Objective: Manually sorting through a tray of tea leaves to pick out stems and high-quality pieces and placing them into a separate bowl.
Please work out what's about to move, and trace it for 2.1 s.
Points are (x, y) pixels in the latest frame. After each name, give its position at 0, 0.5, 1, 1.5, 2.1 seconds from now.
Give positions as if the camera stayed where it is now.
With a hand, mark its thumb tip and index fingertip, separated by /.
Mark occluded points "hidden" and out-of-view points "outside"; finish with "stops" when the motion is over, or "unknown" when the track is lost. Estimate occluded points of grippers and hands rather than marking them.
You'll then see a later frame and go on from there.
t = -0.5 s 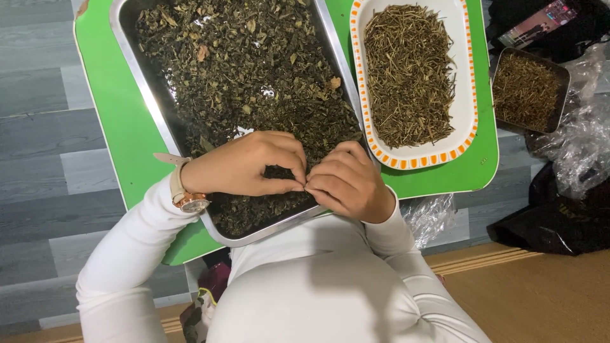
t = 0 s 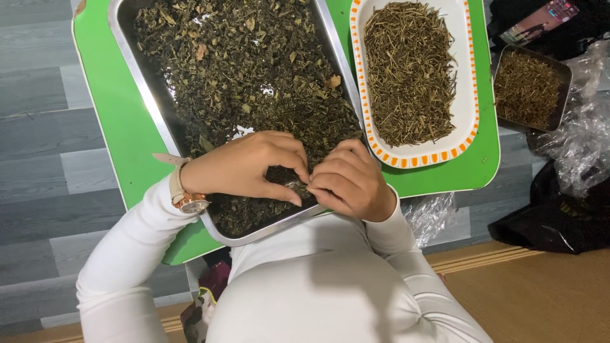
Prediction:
left hand: (304, 203)/(307, 183) (291, 169)/(295, 165) (245, 146)/(245, 136) (245, 162)/(244, 152) (248, 162)/(247, 148)
right hand: (309, 186)/(312, 186) (315, 185)/(321, 184) (409, 117)/(409, 121) (400, 116)/(397, 121) (396, 118)/(393, 122)

